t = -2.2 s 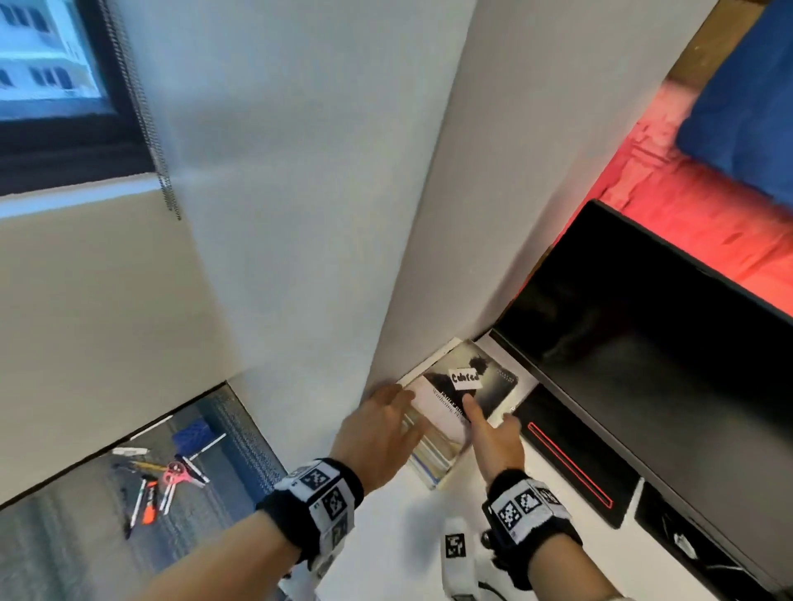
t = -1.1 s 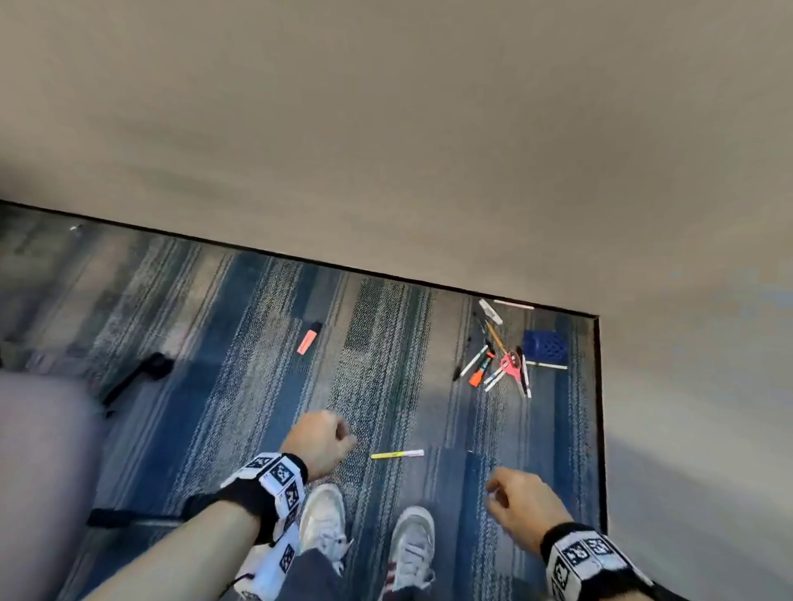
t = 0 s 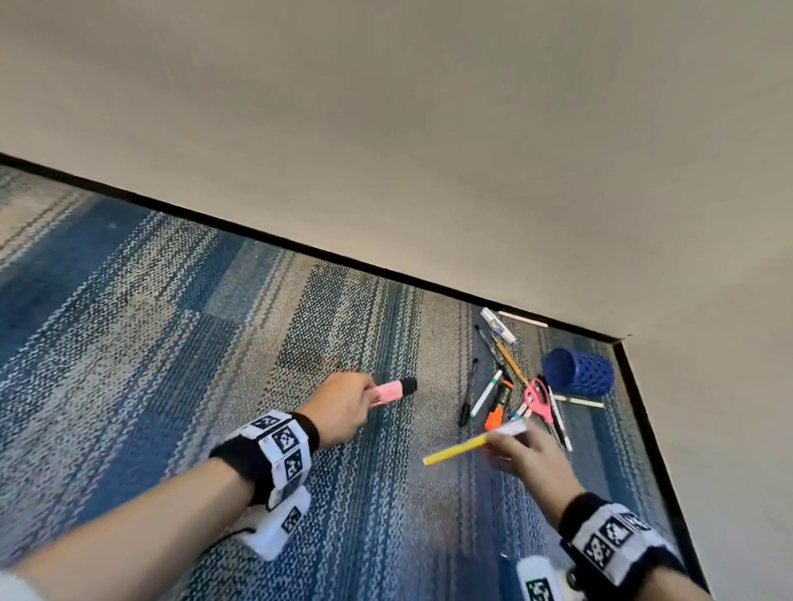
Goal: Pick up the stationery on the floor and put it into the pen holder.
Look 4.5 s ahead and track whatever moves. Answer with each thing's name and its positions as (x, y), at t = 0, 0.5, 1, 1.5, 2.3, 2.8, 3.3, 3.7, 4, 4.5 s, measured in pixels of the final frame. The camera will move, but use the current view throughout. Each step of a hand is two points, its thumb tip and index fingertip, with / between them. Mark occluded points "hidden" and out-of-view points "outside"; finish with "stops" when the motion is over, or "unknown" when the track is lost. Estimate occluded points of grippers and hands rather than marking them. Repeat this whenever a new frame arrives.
pink highlighter: (392, 392) (478, 405) hidden hidden hidden hidden hidden (631, 450) hidden hidden
yellow marker: (473, 442) (501, 451) (536, 425) (562, 405) hidden hidden (594, 469) (616, 467) (628, 484) (630, 467)
orange highlighter: (498, 408) (498, 408) (498, 408) (497, 428) (554, 397) (573, 412) (598, 408) (628, 413) (627, 420) (592, 412)
black pen: (468, 393) (468, 393) (468, 393) (468, 393) (520, 401) (555, 406) (582, 412) (615, 414) (614, 411) (578, 398)
white marker with teal band: (486, 393) (486, 393) (486, 393) (486, 393) (496, 371) (486, 382) (562, 409) (585, 435) (615, 464) (585, 457)
white marker with blue band: (523, 420) (523, 420) (523, 420) (523, 420) (523, 420) (523, 420) (523, 420) (523, 420) (527, 416) (491, 389)
plain white marker: (522, 428) (522, 428) (522, 428) (522, 428) (522, 428) (522, 428) hidden hidden hidden (493, 395)
left hand: (375, 392)/(374, 399) (476, 404)/(478, 397) (450, 428)/(429, 427) (466, 406)/(448, 401) (519, 395)/(507, 404) (509, 406)/(474, 377) (559, 434)/(555, 436) (557, 459)/(539, 436) (528, 429)/(508, 409) (486, 385)/(482, 394)
right hand: (488, 439)/(491, 442) (476, 388)/(473, 406) (524, 416)/(498, 385) (513, 405)/(494, 394) (551, 409)/(554, 397) (564, 423)/(573, 429) (577, 405)/(573, 409) (603, 407)/(597, 414) (604, 423)/(606, 428) (573, 420)/(579, 427)

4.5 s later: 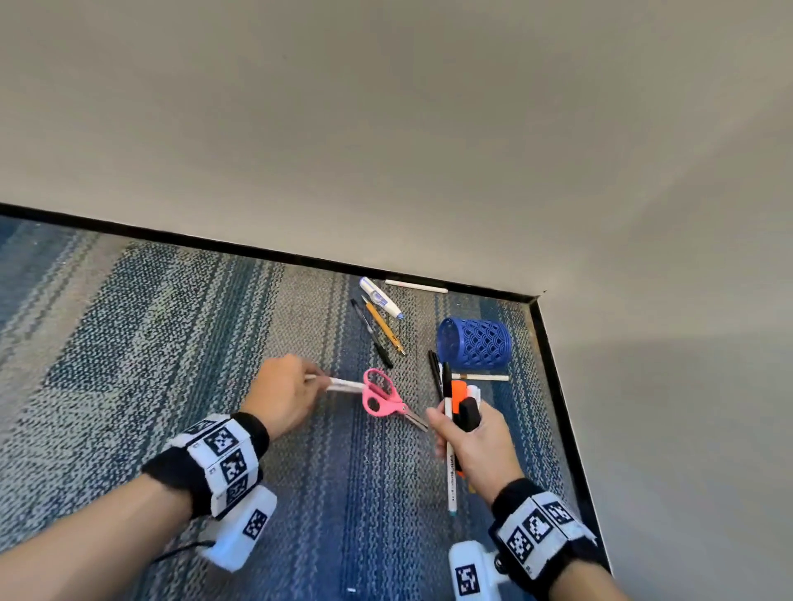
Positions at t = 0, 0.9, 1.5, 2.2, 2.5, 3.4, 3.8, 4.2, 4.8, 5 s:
blue mesh pen holder: (473, 344) (473, 344) (473, 344) (481, 341) (430, 344) (393, 445) (390, 410) (382, 398) (376, 375) (376, 376)
pink highlighter: hidden (475, 362) (494, 405) (560, 440) (551, 427) (441, 419) (391, 415) (384, 384) (373, 364) (373, 366)
yellow marker: (480, 475) (475, 437) (456, 435) (528, 501) (517, 486) (482, 422) (413, 395) (413, 378) (398, 348) (399, 348)
orange highlighter: (460, 398) (458, 343) (508, 364) (550, 415) (544, 402) (453, 414) (410, 419) (397, 397) (389, 369) (389, 370)
black pen: (447, 382) (443, 318) (529, 338) (560, 383) (555, 371) (475, 384) (438, 390) (425, 368) (409, 341) (410, 342)
white marker with teal band: (450, 456) (454, 415) (458, 405) (524, 465) (511, 449) (453, 423) (427, 410) (408, 406) (400, 374) (401, 374)
white marker with blue band: (337, 383) (439, 401) (455, 394) hidden hidden hidden (418, 406) (410, 385) (402, 346) (403, 348)
plain white marker: (342, 389) (402, 393) (450, 361) (529, 412) (523, 400) hidden hidden hidden hidden hidden
white marker with gray band: (446, 396) (446, 396) (446, 396) (446, 396) (446, 396) (446, 396) (446, 396) (447, 396) (455, 384) (479, 380)
left hand: (330, 378)/(325, 391) (367, 359)/(371, 358) (407, 387)/(400, 381) (480, 358)/(468, 352) (438, 344)/(428, 343) (403, 473)/(402, 404) (408, 451)/(390, 379) (393, 434)/(381, 370) (394, 411)/(370, 358) (394, 412)/(370, 357)
right hand: (430, 413)/(440, 420) (424, 369)/(432, 358) (474, 356)/(467, 355) (515, 421)/(518, 422) (509, 413)/(515, 410) (411, 419)/(406, 411) (413, 351)/(429, 354) (444, 430)/(458, 418) (477, 407)/(473, 413) (510, 383)/(505, 391)

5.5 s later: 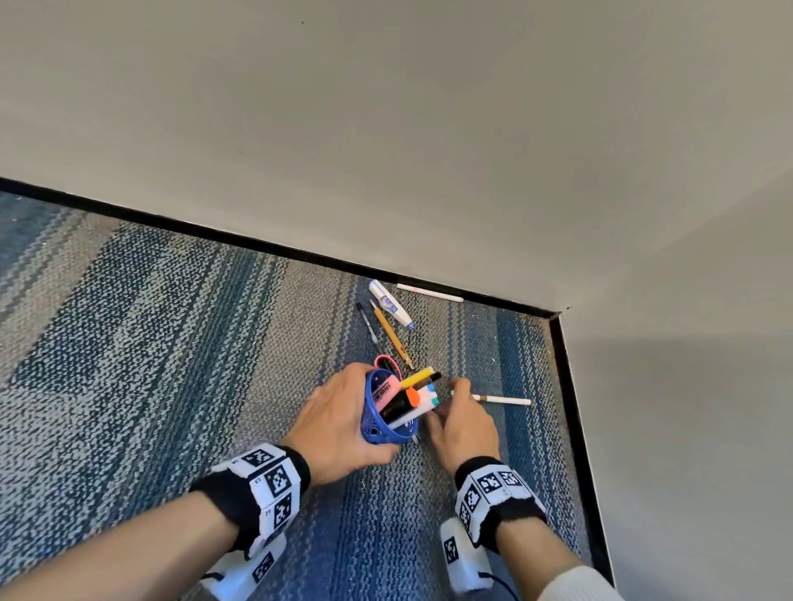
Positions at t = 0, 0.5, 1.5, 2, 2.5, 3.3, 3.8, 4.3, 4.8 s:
blue mesh pen holder: (388, 409) (390, 403) (342, 386) (291, 357) (283, 343) (290, 338) (289, 338) (290, 335) (284, 329)
pink highlighter: (387, 392) (391, 386) (353, 369) (302, 338) (288, 324) (296, 318) (296, 317) (299, 314) (292, 312)
yellow marker: (416, 378) (419, 374) (357, 341) (325, 324) (313, 306) (317, 303) (316, 304) (316, 303) (310, 298)
orange highlighter: (403, 403) (406, 398) (377, 380) (326, 349) (312, 331) (316, 326) (316, 325) (322, 326) (315, 321)
black pen: (430, 379) (432, 375) (369, 341) (337, 324) (324, 305) (327, 302) (326, 301) (327, 302) (322, 295)
white marker with teal band: (416, 413) (419, 407) (361, 373) (331, 356) (326, 335) (329, 330) hidden hidden hidden
white marker with gray band: hidden hidden (370, 392) (330, 366) (325, 346) (331, 339) (332, 337) (333, 335) (328, 329)
slim black marker: (474, 408) (481, 387) (339, 418) hidden hidden hidden hidden hidden hidden
white marker with brown band: (501, 400) (484, 388) (350, 379) (296, 349) (281, 325) (290, 317) hidden hidden hidden
yellow pencil: (392, 335) (392, 335) (392, 335) (392, 335) (392, 335) (378, 326) (337, 340) (319, 327) (302, 314)
clear pen with black cap: (368, 325) (368, 325) (368, 325) (368, 325) (388, 302) (384, 327) (357, 333) (352, 348) (348, 345)
white marker with pink band: (430, 292) (430, 292) (430, 292) (430, 292) (430, 292) (430, 292) (430, 292) (412, 289) (431, 290)
left hand: (403, 450)/(384, 384) (407, 444)/(387, 379) (367, 430)/(344, 367) (320, 392)/(295, 334) (320, 379)/(282, 327) (327, 370)/(284, 322) (325, 369)/(286, 330) (326, 367)/(288, 327) (323, 360)/(284, 318)
right hand: (429, 409)/(448, 390) (504, 405)/(500, 386) (371, 407)/(360, 357) (364, 359)/(377, 354) (402, 318)/(396, 310) (385, 346)/(396, 338) (361, 332)/(352, 329) (418, 313)/(417, 292) (425, 299)/(430, 301)

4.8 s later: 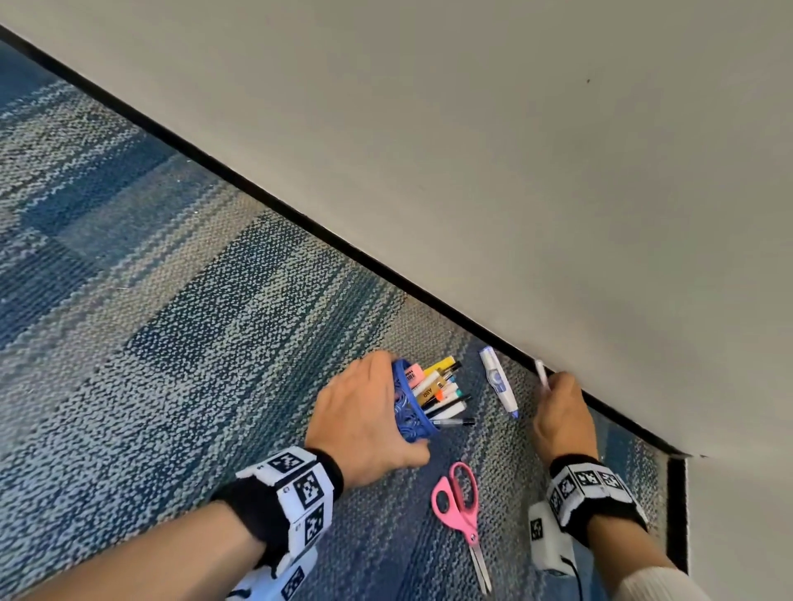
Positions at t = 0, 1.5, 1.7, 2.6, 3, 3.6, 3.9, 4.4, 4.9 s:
blue mesh pen holder: (410, 403) (409, 481) (407, 478) (586, 511) hidden hidden hidden hidden hidden
pink scissors: (460, 512) (460, 512) (452, 502) (585, 468) outside hidden hidden hidden hidden
pink highlighter: (414, 374) (422, 447) (416, 446) hidden hidden hidden hidden hidden hidden
yellow marker: (439, 367) (469, 452) (465, 445) outside hidden hidden hidden hidden hidden
orange highlighter: (436, 395) hidden (454, 481) (675, 526) hidden hidden hidden hidden hidden
black pen: (452, 368) (479, 459) (475, 452) outside hidden hidden hidden hidden hidden
yellow pencil: (430, 388) (439, 494) (435, 485) hidden hidden hidden hidden hidden hidden
clear pen with black cap: (452, 423) (461, 514) (483, 521) (624, 564) hidden hidden hidden hidden hidden
white correction pen: (499, 382) (456, 467) (434, 474) (691, 540) outside hidden hidden hidden hidden
left hand: (434, 446)/(402, 377) (429, 553)/(417, 443) (430, 547)/(415, 438) outside/(596, 463) unknown
right hand: (541, 390)/(544, 392) (535, 444)/(505, 463) (450, 522)/(469, 482) (696, 512)/(700, 511) outside unknown

